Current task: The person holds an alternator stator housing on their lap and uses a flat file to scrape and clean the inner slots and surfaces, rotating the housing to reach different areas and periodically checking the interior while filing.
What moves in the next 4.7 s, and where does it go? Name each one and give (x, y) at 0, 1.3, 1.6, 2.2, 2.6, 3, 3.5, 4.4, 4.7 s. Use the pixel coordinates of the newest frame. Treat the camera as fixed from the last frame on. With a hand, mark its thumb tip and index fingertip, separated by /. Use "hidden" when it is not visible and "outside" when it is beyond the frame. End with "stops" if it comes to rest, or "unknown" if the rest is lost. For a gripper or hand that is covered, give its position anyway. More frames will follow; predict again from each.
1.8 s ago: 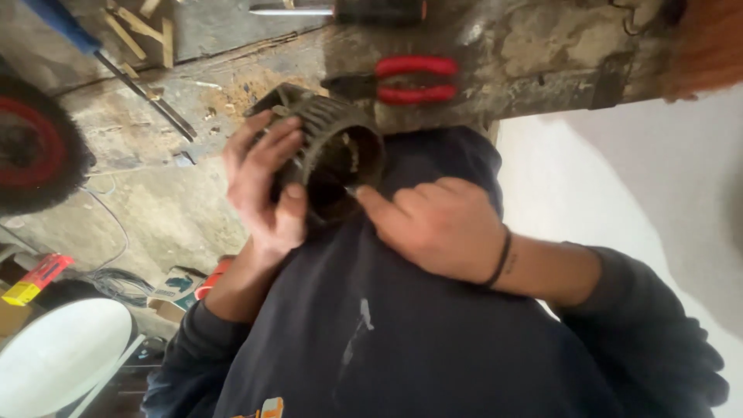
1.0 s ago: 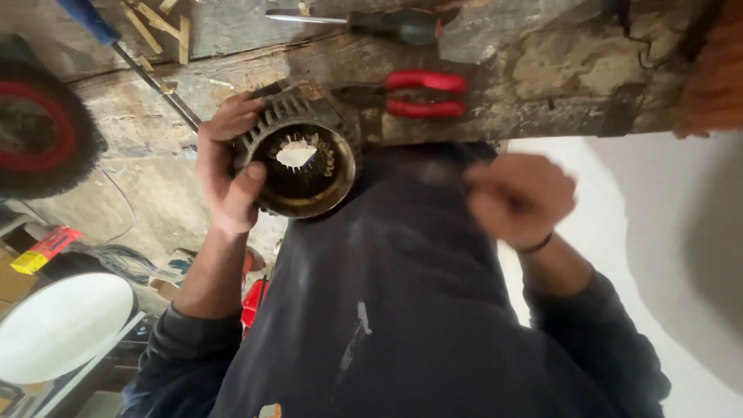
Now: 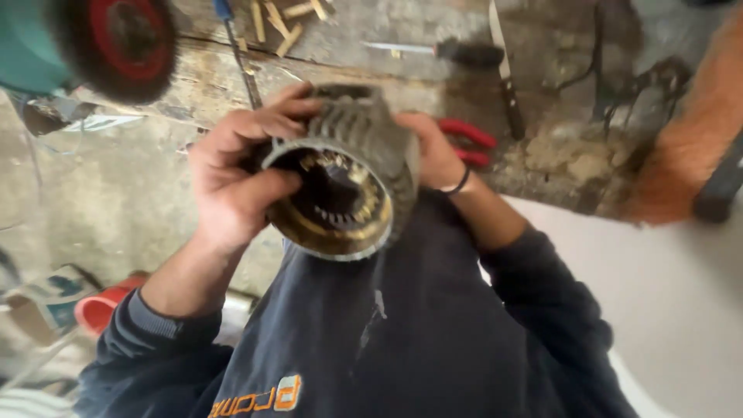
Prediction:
finned metal stator housing: (342, 176) (367, 192) (367, 189) (377, 177) (381, 139) (383, 110) (398, 99) (350, 137) (356, 136)
red-handled pliers: (464, 140) (464, 140) (464, 140) (464, 140) (464, 140) (464, 140) (464, 140) (464, 140) (440, 65)
left hand: (287, 177)/(287, 149) (265, 223)/(243, 201) (266, 217)/(244, 200) (283, 201)/(258, 165) (303, 163)/(274, 120) (324, 136)/(296, 97) (337, 128)/(310, 93) (322, 157)/(296, 119) (325, 156)/(303, 117)
right hand: (384, 162)/(385, 123) (455, 206)/(441, 190) (469, 217)/(456, 197) (398, 124)/(391, 104) (393, 106)/(383, 86) (380, 105)/(371, 84) (409, 97)/(396, 76) (468, 100)/(450, 75) (477, 84)/(474, 28)

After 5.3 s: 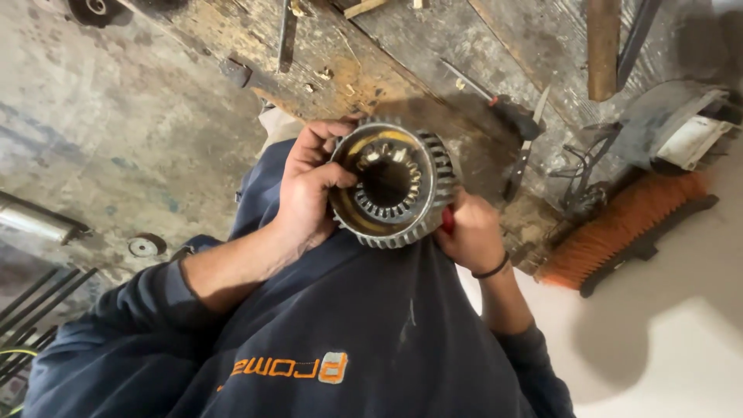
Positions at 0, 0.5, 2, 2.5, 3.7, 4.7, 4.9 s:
finned metal stator housing: (392, 182) (384, 158) stops
left hand: (347, 179)/(346, 132) (343, 168)/(330, 118) stops
right hand: (439, 223)/(445, 192) (419, 168)/(426, 142) (425, 176)/(433, 157) (434, 174)/(444, 171) (435, 162)/(445, 142) (433, 169)/(440, 153) (454, 173)/(451, 154)

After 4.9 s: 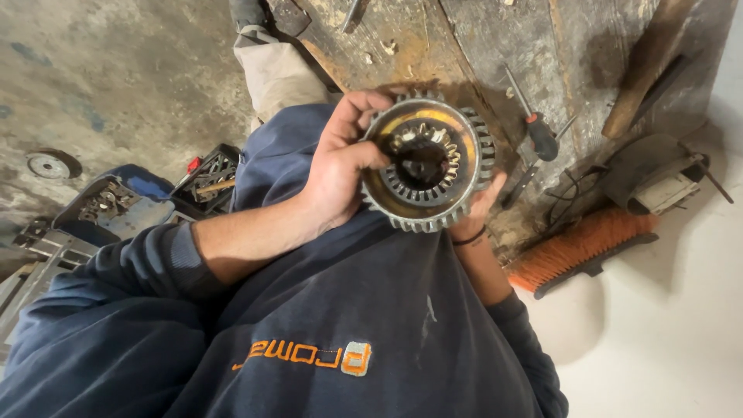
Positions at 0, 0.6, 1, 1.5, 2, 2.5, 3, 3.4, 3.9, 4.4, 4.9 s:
finned metal stator housing: (426, 163) (430, 162) (429, 162) (430, 165) (430, 167) (429, 168) (424, 171) (421, 173) (431, 173) stops
dark-handled knife: (539, 163) (539, 163) (539, 163) (539, 163) (539, 163) (539, 163) (539, 163) (548, 158) (561, 152) (500, 200) hidden
red-handled pliers: hidden hidden hidden hidden hidden hidden (484, 189) (499, 188) stops
black and orange screwdriver: (533, 118) (533, 118) (533, 118) (533, 118) (533, 118) (533, 118) (533, 118) (534, 135) (519, 141) (525, 137) (525, 137)
left hand: (382, 162)/(385, 106) (391, 163)/(393, 107) (386, 165)/(392, 104) (388, 168)/(395, 107) (389, 170)/(394, 110) (388, 170)/(392, 111) (377, 172)/(396, 101) (378, 169)/(394, 101) (387, 172)/(397, 104) (388, 175)/(406, 114) (381, 175)/(403, 108)
right hand: (462, 182)/(463, 163) (448, 182)/(458, 174) (439, 188)/(450, 171) (434, 191)/(446, 173) (436, 186)/(444, 172) (436, 189)/(447, 172) (463, 199)/(503, 171) (520, 148)/(559, 131) (533, 176)/(554, 173) (508, 214)/(510, 206) (417, 180)/(423, 151)

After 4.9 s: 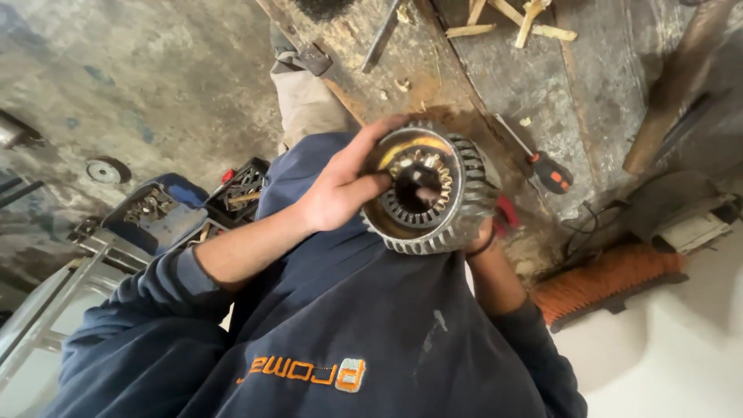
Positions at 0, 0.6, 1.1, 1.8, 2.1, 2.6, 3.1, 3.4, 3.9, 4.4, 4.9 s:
right hand: (421, 192)/(428, 163) (421, 184)/(415, 160) (433, 169)/(412, 174) (446, 210)/(447, 198) (454, 212)/(448, 197) (448, 208)/(443, 189) (439, 198)/(431, 185) (452, 205)/(450, 193) (435, 189)/(434, 178) (444, 204)/(442, 191) (440, 202)/(441, 186)

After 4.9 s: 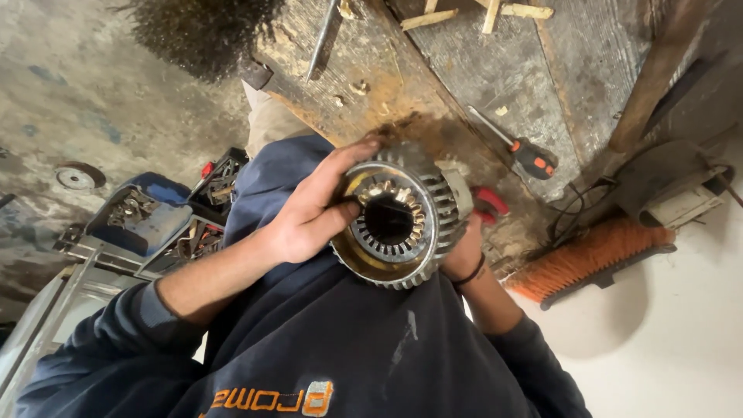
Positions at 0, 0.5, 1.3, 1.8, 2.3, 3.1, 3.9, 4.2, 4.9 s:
finned metal stator housing: (398, 216) (400, 213) (398, 214) (401, 214) (399, 217) (395, 213) (371, 183) (323, 146) (264, 132)
dark-handled knife: hidden hidden hidden hidden hidden hidden (415, 216) (416, 210) (441, 192)
left hand: (349, 209)/(371, 149) (346, 209)/(370, 145) (344, 209)/(368, 144) (345, 212)/(373, 149) (346, 216)/(375, 153) (347, 187)/(363, 147) (338, 239)/(326, 177) (270, 149)/(272, 104) (174, 91)/(214, 78)
right hand: (419, 219)/(418, 202) (414, 206)/(407, 194) (412, 209)/(403, 195) (424, 213)/(424, 199) (418, 200)/(408, 190) (425, 221)/(426, 200) (417, 225)/(418, 194) (426, 232)/(425, 211) (428, 303)/(435, 209)

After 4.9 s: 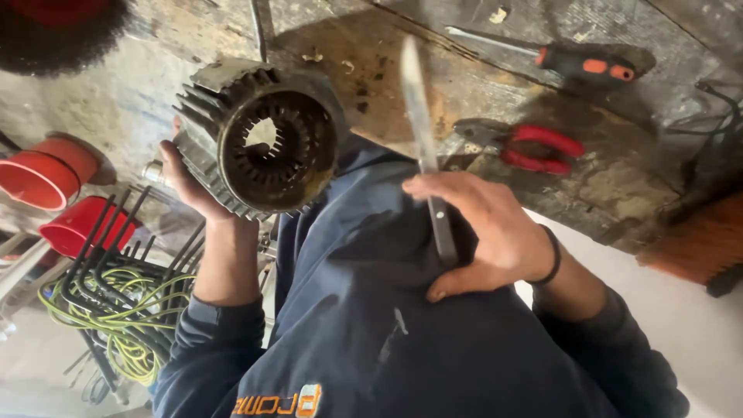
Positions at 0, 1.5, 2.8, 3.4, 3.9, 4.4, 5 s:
finned metal stator housing: (260, 139) (278, 135) (275, 134) (276, 132) (279, 132) (268, 137) (264, 137)
dark-handled knife: (427, 157) (428, 208) (425, 225) (423, 223) (426, 220) (416, 213) (386, 208)
left hand: (162, 143)/(193, 114) (192, 186)/(203, 138) (190, 188)/(201, 137) (194, 186)/(202, 135) (195, 188)/(201, 136) (184, 186)/(195, 133) (172, 175)/(188, 128)
right hand: (431, 298)/(416, 184) (434, 226)/(431, 198) (416, 241)/(410, 221) (416, 243)/(412, 220) (417, 239)/(411, 219) (403, 228)/(407, 206) (370, 222)/(374, 197)

